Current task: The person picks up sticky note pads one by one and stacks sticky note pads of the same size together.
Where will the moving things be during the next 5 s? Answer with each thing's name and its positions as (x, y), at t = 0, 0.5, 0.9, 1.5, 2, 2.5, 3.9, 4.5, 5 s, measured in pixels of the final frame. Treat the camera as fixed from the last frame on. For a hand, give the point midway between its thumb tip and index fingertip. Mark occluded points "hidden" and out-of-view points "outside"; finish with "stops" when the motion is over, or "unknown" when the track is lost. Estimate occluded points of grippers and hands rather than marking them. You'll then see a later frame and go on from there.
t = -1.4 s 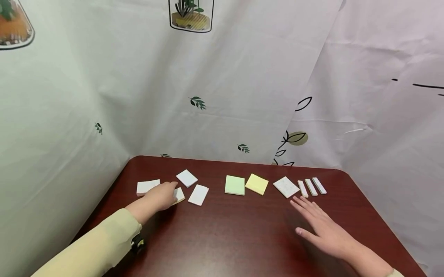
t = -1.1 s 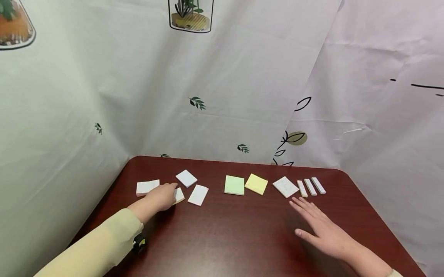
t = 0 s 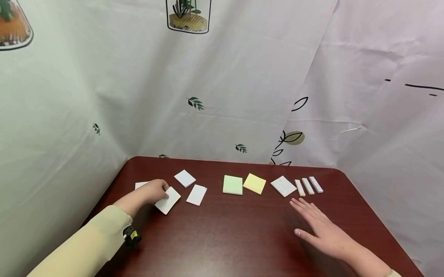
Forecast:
yellow rectangular sticky note pad with white backing: (168, 200) (172, 201) (192, 214) (206, 225) (205, 225) (206, 225) (216, 217) (214, 214) hidden
left hand: (162, 197) (166, 197) (188, 210) (200, 222) (200, 222) (197, 220) (211, 220) (207, 220) (206, 218)

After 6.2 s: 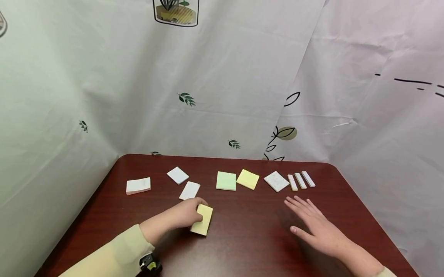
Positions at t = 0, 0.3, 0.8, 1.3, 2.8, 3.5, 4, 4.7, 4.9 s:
left hand: (199, 217) (203, 224) (200, 223) (200, 223) (186, 205) (177, 208) unknown

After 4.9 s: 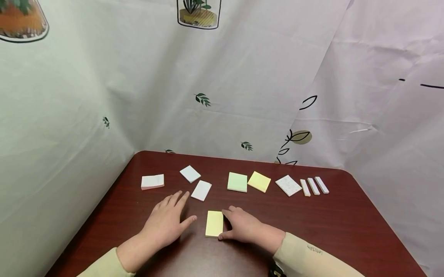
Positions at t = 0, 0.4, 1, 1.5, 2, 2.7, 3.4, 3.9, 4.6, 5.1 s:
pink rectangular sticky note pad with white backing: (201, 191) (201, 191) (201, 191) (205, 187) (209, 187) (205, 197) (199, 216) (199, 213) (193, 210) (189, 208)
left hand: (187, 206) (191, 204) (196, 194) (201, 189) (203, 188) (198, 198) (189, 221) (190, 219) (185, 210) (182, 208)

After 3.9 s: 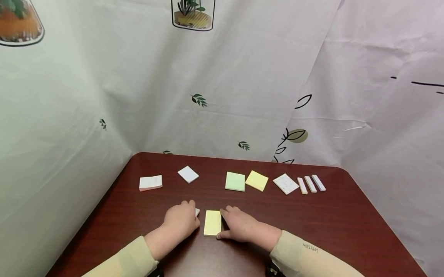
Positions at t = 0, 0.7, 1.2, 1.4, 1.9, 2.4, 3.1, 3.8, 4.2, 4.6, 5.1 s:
pink rectangular sticky note pad with white backing: (197, 212) (191, 210) (187, 208) (186, 215) (187, 217) (187, 218) (187, 218) (189, 218) (187, 218) stops
left hand: (188, 219) (183, 210) (180, 208) (181, 208) (182, 213) (182, 213) (182, 213) (183, 219) stops

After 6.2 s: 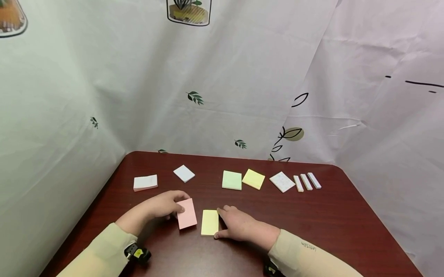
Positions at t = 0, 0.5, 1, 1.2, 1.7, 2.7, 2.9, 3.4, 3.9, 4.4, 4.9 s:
pink rectangular sticky note pad with white backing: (186, 214) (200, 220) (204, 219) (204, 219) (204, 220) (209, 221) stops
left hand: (182, 210) (197, 217) (202, 216) (202, 217) (202, 218) (208, 219) stops

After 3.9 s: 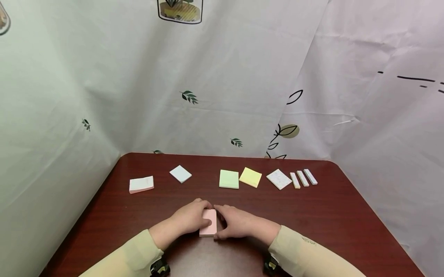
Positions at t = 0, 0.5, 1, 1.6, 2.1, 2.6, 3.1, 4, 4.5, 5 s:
left hand: (207, 219) (206, 220) (204, 218) (192, 208) (187, 207) (182, 190) (176, 173) (174, 175) (176, 172) (176, 171)

